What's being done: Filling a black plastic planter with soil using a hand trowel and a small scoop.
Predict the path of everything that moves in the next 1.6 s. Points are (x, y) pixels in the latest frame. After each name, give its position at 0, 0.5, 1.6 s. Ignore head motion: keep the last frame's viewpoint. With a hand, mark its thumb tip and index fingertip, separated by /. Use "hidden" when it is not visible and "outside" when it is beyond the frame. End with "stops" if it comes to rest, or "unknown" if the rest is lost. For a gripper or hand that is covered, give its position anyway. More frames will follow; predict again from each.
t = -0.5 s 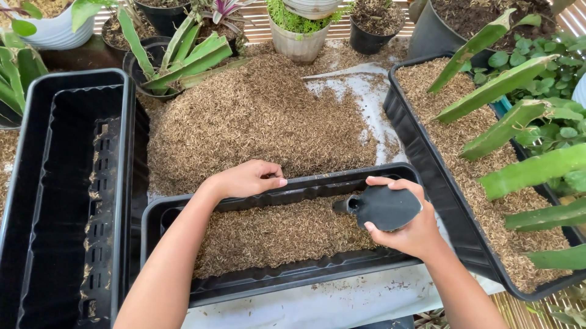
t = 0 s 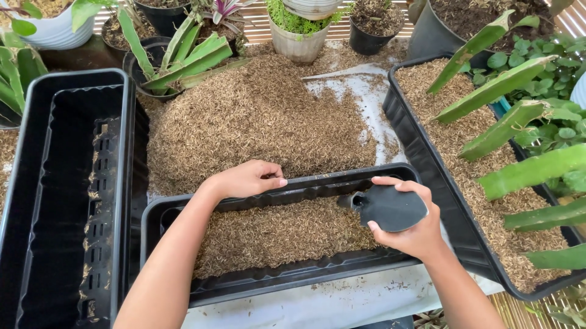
black plastic hand trowel: (388, 207) (385, 217) (382, 232)
right hand: (368, 221)/(397, 188) (365, 233)/(387, 195) (375, 254)/(380, 209)

